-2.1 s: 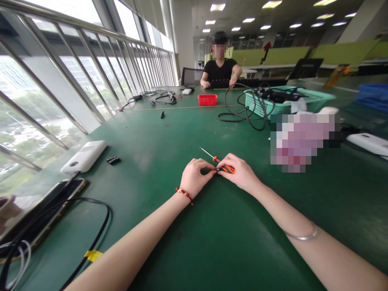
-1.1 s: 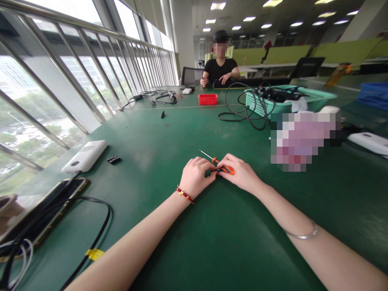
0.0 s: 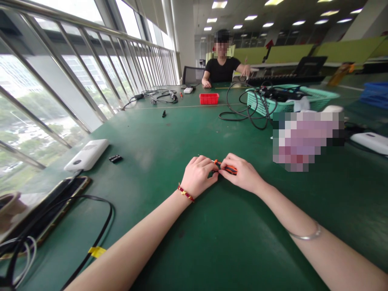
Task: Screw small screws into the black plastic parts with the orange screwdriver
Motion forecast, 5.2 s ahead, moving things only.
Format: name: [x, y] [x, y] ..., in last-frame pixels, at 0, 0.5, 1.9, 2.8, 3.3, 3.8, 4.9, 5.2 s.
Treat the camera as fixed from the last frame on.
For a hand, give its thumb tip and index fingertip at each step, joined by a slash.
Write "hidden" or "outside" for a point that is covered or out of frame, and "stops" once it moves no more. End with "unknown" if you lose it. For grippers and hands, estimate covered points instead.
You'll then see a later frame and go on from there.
orange and black screwdriver: [225, 167] [226, 166] [226, 163] [239, 165] [237, 172] [236, 175] [230, 166] [233, 176]
right hand: [222, 171]/[223, 172] [221, 168]/[222, 171] [222, 169]/[220, 167] [229, 164]/[234, 167] [225, 169]/[230, 168] [221, 172]/[226, 164] [224, 172]/[229, 159] [222, 173]/[225, 166]

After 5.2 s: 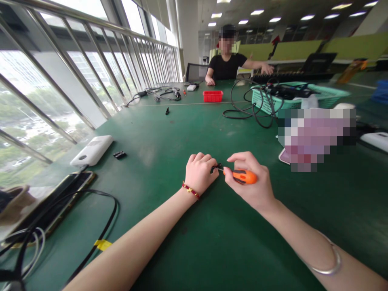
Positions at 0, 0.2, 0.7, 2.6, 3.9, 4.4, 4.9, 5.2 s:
orange and black screwdriver: [238, 174] [235, 169] [234, 166] hidden hidden hidden [302, 288] [242, 161]
small black plastic part: [217, 167] [216, 167] [216, 167] [219, 165] [219, 167] [220, 167] [217, 168] [180, 163]
left hand: [215, 168]/[216, 169] [214, 168]/[215, 170] [214, 169]/[215, 170] [216, 167]/[216, 167] [217, 167]/[218, 166] [217, 169]/[219, 168] [214, 171]/[217, 170] [180, 165]/[181, 165]

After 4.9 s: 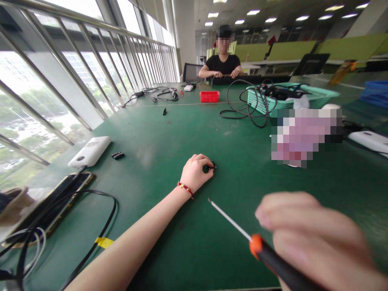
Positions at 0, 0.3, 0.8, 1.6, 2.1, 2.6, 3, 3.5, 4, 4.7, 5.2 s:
orange and black screwdriver: [279, 265] [236, 159] [231, 160] [231, 161] [231, 161] [231, 160] [233, 154] [258, 142] [249, 150] stops
small black plastic part: [213, 167] [177, 162] [155, 159] [154, 158] [155, 159] [154, 158] [181, 162] [219, 169] stops
left hand: [210, 170]/[212, 169] [177, 165]/[178, 165] [154, 161]/[154, 161] [153, 159]/[151, 159] [155, 159]/[152, 159] [155, 161]/[151, 159] [181, 164]/[181, 163] [219, 173]/[220, 167] [217, 173]/[218, 171] stops
right hand: [257, 238]/[247, 223] [229, 157]/[229, 157] [228, 164]/[225, 161] [228, 165]/[224, 161] [228, 165]/[224, 162] [228, 165]/[224, 161] [228, 157]/[226, 153] [248, 140]/[253, 144] [239, 149]/[245, 153] stops

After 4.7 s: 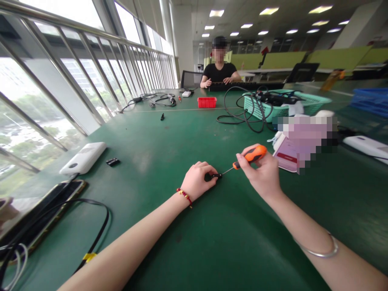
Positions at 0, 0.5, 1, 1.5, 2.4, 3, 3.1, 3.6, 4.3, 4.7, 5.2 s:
orange and black screwdriver: [247, 158] [247, 158] [246, 160] [242, 164] [241, 162] [242, 163] [242, 166] [240, 160] [236, 162] [237, 169] [235, 169]
small black plastic part: [216, 176] [216, 175] [213, 172] [211, 171] [209, 169] stops
left hand: [215, 178]/[217, 177] [215, 178]/[217, 176] [211, 175]/[213, 174] [209, 175]/[212, 173] stops
right hand: [237, 156]/[243, 160] [237, 156]/[243, 161] [234, 159]/[240, 154] [233, 163]/[238, 152] [233, 160]/[237, 152] [232, 160]/[237, 149] [232, 159]/[234, 157] [234, 161]/[237, 159] [231, 164]/[232, 161] [227, 166]/[230, 160] [228, 168]/[230, 158]

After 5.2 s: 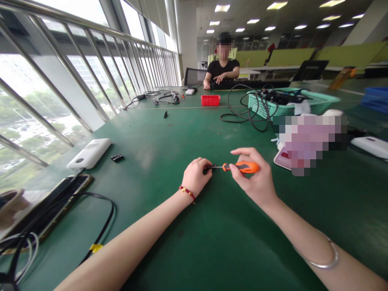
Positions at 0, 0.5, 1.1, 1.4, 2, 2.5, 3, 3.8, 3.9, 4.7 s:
orange and black screwdriver: [238, 167] [231, 164] [246, 160] [233, 156] [224, 164] [224, 164] [224, 164] [224, 164] [225, 164] [229, 161]
small black plastic part: [210, 167] [209, 168] [210, 167] [210, 166] [217, 168] [218, 168] [217, 168] [217, 167] [217, 167] [217, 172]
left hand: [208, 171]/[212, 169] [209, 172]/[213, 169] [209, 170]/[210, 167] [211, 168]/[211, 166] [216, 171]/[218, 170] [217, 170]/[218, 170] [217, 168]/[217, 168] [217, 170]/[216, 166] [216, 169]/[216, 167] [208, 163]/[208, 162]
right hand: [231, 166]/[233, 156] [231, 168]/[234, 159] [240, 160]/[243, 157] [232, 161]/[229, 154] [221, 171]/[219, 168] [222, 170]/[220, 167] [222, 169]/[220, 166] [222, 168]/[220, 166] [222, 168]/[220, 166] [231, 165]/[226, 164]

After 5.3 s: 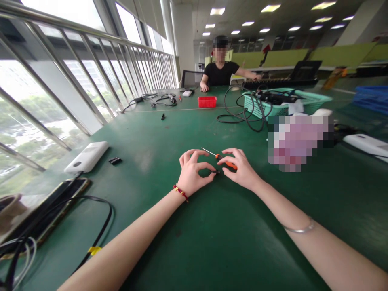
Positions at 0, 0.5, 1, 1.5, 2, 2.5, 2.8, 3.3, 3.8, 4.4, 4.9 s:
small black plastic part: [216, 172] [215, 171] [216, 173] [203, 172] [144, 170] [152, 168] stops
left hand: [214, 173]/[214, 172] [213, 172]/[213, 171] [215, 175]/[214, 174] [201, 177]/[201, 176] [144, 172]/[141, 172] [149, 164]/[146, 165] [152, 166]/[149, 167] [152, 167]/[149, 167] [153, 167]/[150, 165] [153, 168]/[154, 165] [151, 167]/[155, 165]
right hand: [224, 170]/[219, 167] [221, 170]/[218, 171] [231, 158]/[228, 159] [228, 162]/[226, 161] stops

